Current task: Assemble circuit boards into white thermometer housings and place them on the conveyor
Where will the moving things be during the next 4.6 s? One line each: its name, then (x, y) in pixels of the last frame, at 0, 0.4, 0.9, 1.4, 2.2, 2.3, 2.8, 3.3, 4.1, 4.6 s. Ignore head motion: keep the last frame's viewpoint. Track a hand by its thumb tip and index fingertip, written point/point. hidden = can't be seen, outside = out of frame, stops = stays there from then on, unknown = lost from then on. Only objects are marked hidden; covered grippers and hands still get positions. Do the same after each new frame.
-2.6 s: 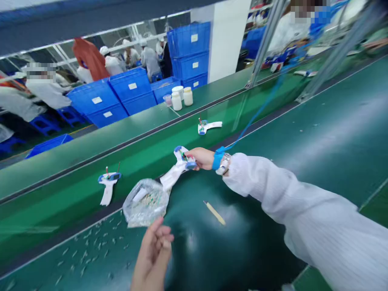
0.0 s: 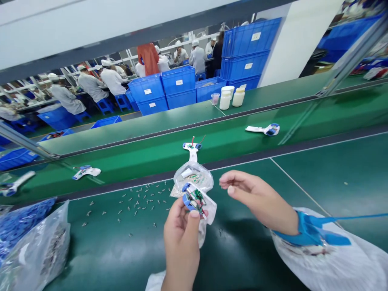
white thermometer housing with circuit board: (199, 205) (208, 214) (215, 203) (207, 204) (224, 212) (219, 211) (227, 215) (227, 216) (232, 218) (228, 205)
left hand: (196, 205)/(194, 196) (205, 206)/(197, 198) (196, 196)/(196, 190) (194, 189)/(193, 189) (203, 199)/(199, 186) (207, 201)/(202, 186) (211, 207)/(206, 189) (212, 211)/(209, 193) (221, 210)/(216, 184) (218, 208)/(208, 186)
right hand: (220, 187)/(217, 183) (201, 204)/(204, 212) (204, 179)/(207, 186) (211, 202)/(201, 214) (209, 194)/(218, 205) (211, 196)/(219, 208) (216, 200)/(229, 216) (221, 200)/(236, 214) (224, 195)/(234, 207) (226, 198)/(233, 217)

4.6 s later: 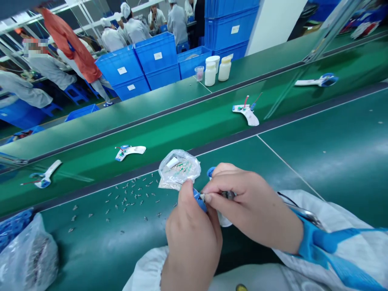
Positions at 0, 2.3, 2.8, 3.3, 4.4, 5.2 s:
white thermometer housing with circuit board: (212, 200) (254, 98) stops
white thermometer housing with circuit board: (246, 112) (200, 170) (105, 278) outside (160, 246) (163, 239)
left hand: (203, 200)/(190, 179) (212, 188)/(205, 176) (111, 259)/(131, 235) (120, 261)/(131, 249) (184, 239)/(187, 238) (168, 225)/(183, 241)
right hand: (210, 192)/(217, 214) (225, 180)/(220, 168) (189, 216)/(184, 218) (176, 206)/(178, 200) (187, 239)/(183, 248) (191, 248)/(192, 264)

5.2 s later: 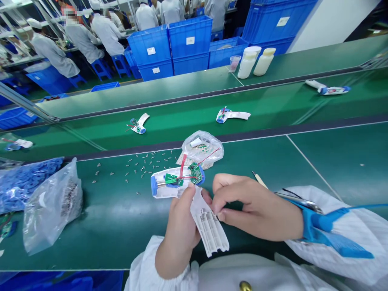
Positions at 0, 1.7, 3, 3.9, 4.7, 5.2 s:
white thermometer housing with circuit board: (190, 194) (196, 193) hidden (219, 177) (236, 156) (246, 144)
white thermometer housing with circuit board: (231, 116) (231, 116) (231, 116) (231, 116) (303, 100) (312, 155)
left hand: (200, 181)/(208, 200) (200, 177)/(209, 191) unknown
right hand: (217, 206)/(218, 217) (217, 204)/(212, 211) (221, 200)/(217, 203) (265, 151)/(258, 156) (302, 107)/(305, 104) (301, 142)/(287, 139)

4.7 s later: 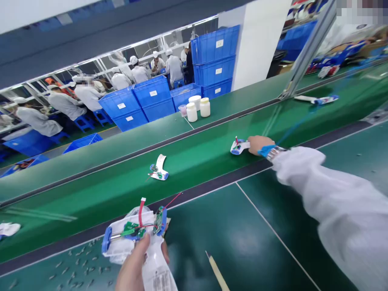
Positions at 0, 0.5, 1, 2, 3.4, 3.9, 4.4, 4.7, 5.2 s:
white thermometer housing with circuit board: outside (139, 290) hidden outside outside outside outside outside outside
white thermometer housing with circuit board: (241, 146) (247, 240) (253, 236) stops
right hand: (246, 149)/(248, 145) (233, 225)/(226, 210) outside (181, 241)/(170, 251) (164, 263)/(163, 256) (153, 266)/(158, 236) outside outside outside

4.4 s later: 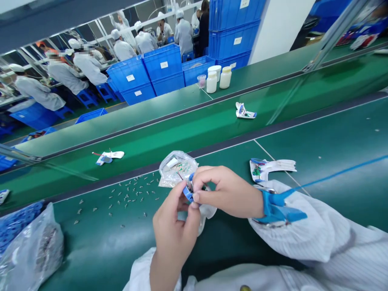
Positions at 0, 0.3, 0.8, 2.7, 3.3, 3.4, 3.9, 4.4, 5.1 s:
white thermometer housing with circuit board: (199, 202) (197, 204) (198, 203) (255, 97) stops
white thermometer housing with circuit board: (244, 112) (244, 112) (244, 112) (244, 112) (311, 63) (313, 62) (233, 142) (198, 176) (184, 207)
left hand: (192, 199)/(186, 181) (179, 192)/(176, 179) (180, 190)/(176, 176) unknown
right hand: (191, 195)/(199, 201) (188, 170)/(181, 171) (194, 181)/(199, 195) (257, 99)/(260, 97) (284, 97)/(285, 96) (283, 99)/(284, 98) (260, 143)/(263, 152) (226, 190)/(235, 193) (178, 208)/(181, 215)

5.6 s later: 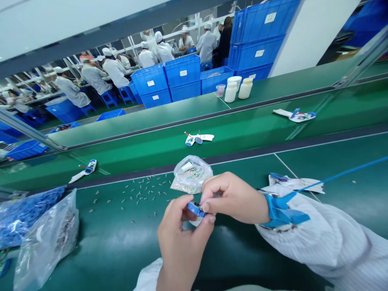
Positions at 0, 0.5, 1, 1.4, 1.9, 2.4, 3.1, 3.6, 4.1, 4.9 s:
white thermometer housing with circuit board: (199, 211) (202, 208) (209, 204) (228, 224) (234, 232) (238, 234) (239, 197) (242, 116) stops
white thermometer housing with circuit board: (198, 139) (198, 139) (198, 139) (198, 139) (198, 139) (198, 139) (198, 139) (252, 122) (253, 127) (222, 175)
left hand: (206, 210)/(195, 199) (193, 200)/(184, 191) (198, 201)/(188, 184) (212, 225)/(203, 191) (219, 235)/(211, 195) (224, 233)/(214, 193) (230, 212)/(208, 179) unknown
right hand: (199, 206)/(205, 214) (205, 193)/(195, 190) (221, 192)/(215, 199) (226, 209)/(232, 230) (231, 214)/(249, 237) (233, 215)/(255, 238) (224, 177)/(229, 187) (252, 121)/(254, 118) (254, 133)/(256, 134) (225, 200)/(217, 187)

